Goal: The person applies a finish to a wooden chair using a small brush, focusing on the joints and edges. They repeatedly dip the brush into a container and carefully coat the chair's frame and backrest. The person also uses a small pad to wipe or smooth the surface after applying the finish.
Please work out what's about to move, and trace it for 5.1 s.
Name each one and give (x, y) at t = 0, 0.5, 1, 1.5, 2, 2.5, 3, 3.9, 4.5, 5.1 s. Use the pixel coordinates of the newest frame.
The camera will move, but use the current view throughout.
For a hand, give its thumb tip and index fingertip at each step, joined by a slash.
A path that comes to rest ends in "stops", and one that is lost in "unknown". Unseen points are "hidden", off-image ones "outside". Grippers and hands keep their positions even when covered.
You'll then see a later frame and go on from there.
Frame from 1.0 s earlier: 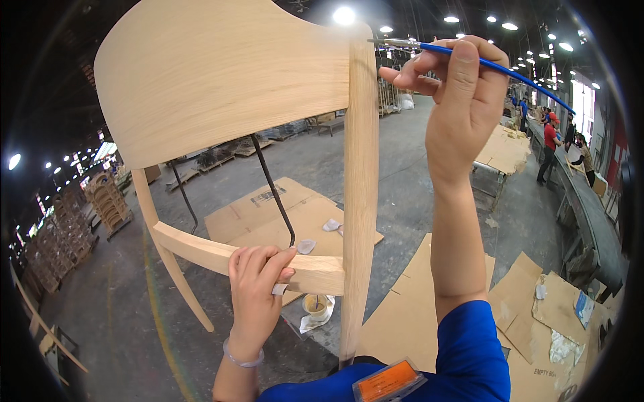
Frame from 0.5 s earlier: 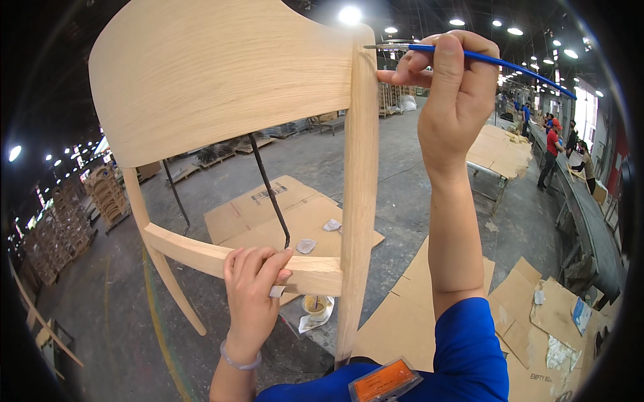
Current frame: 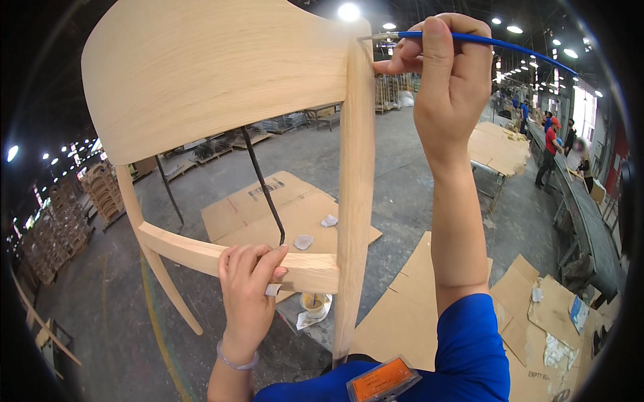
small blue paintbrush: (467, 37) (464, 35) (453, 31) (452, 29) (447, 27) (441, 27) (434, 27) (412, 28) (403, 29) (400, 31)
small flat scraper with white grip: (274, 289) (273, 289) (272, 288) (270, 287) (270, 284) (268, 282) (267, 280) (264, 276) stops
light wooden chair: (233, 105) (232, 105) (229, 105) (228, 104) (226, 101) (223, 102) (222, 103) (219, 107) stops
left hand: (283, 266)/(281, 252) (282, 265)/(280, 252) (281, 263)/(278, 250) (279, 262)/(277, 249) (280, 261)/(277, 247) (279, 258)/(274, 245) (276, 256)/(272, 244) (271, 253)/(268, 242) stops
right hand: (437, 31)/(425, 27) (425, 27)/(416, 25) (417, 19)/(410, 24) (412, 24)/(405, 22) (405, 23)/(398, 21) unknown

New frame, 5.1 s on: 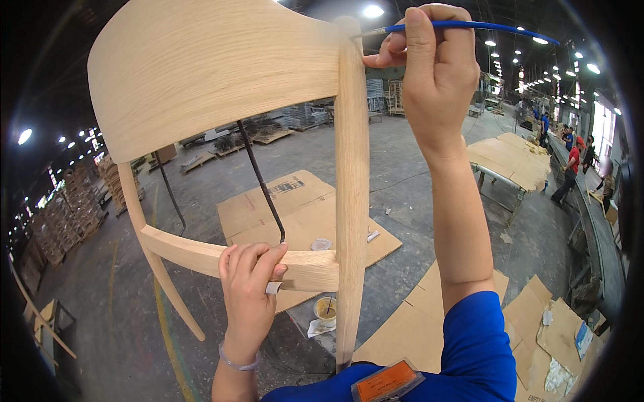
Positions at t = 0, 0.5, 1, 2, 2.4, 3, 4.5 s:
small blue paintbrush: (456, 24) (447, 22) (450, 51) (360, 54) (344, 36) (337, 37) (365, 104)
small flat scraper with white grip: (275, 287) (274, 280) (273, 274) (257, 240) (263, 237) (260, 236) (246, 232)
light wooden chair: (231, 98) (228, 98) (226, 98) (213, 97) (212, 94) (207, 96) (198, 100)
right hand: (415, 13)/(409, 17) (410, 13)/(404, 17) (433, 38)/(417, 26) (330, 45)/(330, 56) (307, 37)/(317, 43) (305, 38)/(317, 38) (332, 108)/(342, 115)

